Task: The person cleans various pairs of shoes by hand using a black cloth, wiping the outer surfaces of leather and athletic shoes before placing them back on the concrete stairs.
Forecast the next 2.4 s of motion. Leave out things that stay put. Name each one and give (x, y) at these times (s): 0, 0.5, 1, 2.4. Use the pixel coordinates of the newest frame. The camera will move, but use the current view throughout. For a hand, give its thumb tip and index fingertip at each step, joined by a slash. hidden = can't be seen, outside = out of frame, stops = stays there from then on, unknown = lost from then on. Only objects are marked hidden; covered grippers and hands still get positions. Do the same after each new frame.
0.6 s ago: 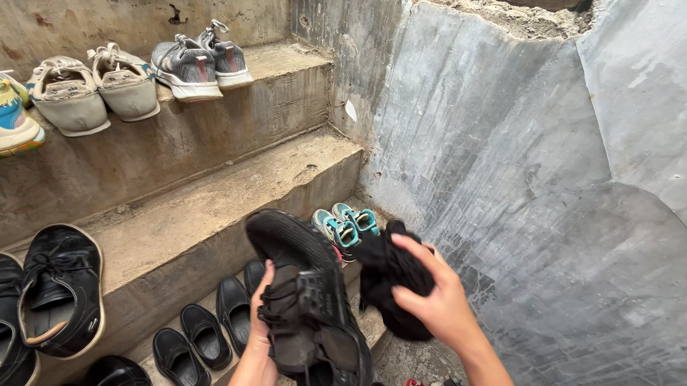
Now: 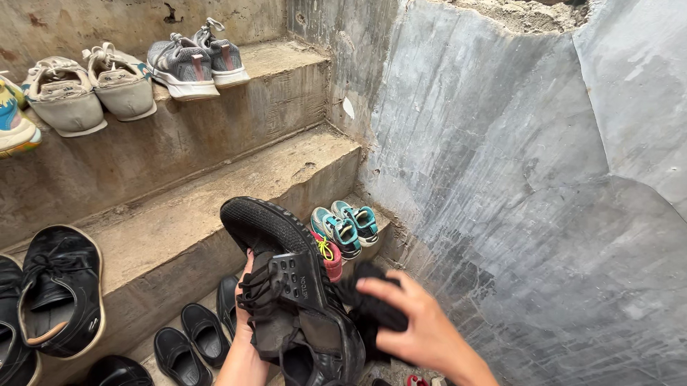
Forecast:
black athletic shoe: (290, 292) (299, 299) (305, 296) (316, 298)
black cloth: (371, 306) (350, 276) (358, 278) (381, 314)
left hand: (251, 259)/(281, 253) (259, 260)/(288, 264) (267, 259)/(295, 266) (255, 267)/(306, 259)
right hand: (378, 336)/(358, 286) (359, 329)/(331, 279) (364, 336)/(338, 287) (379, 320)/(373, 276)

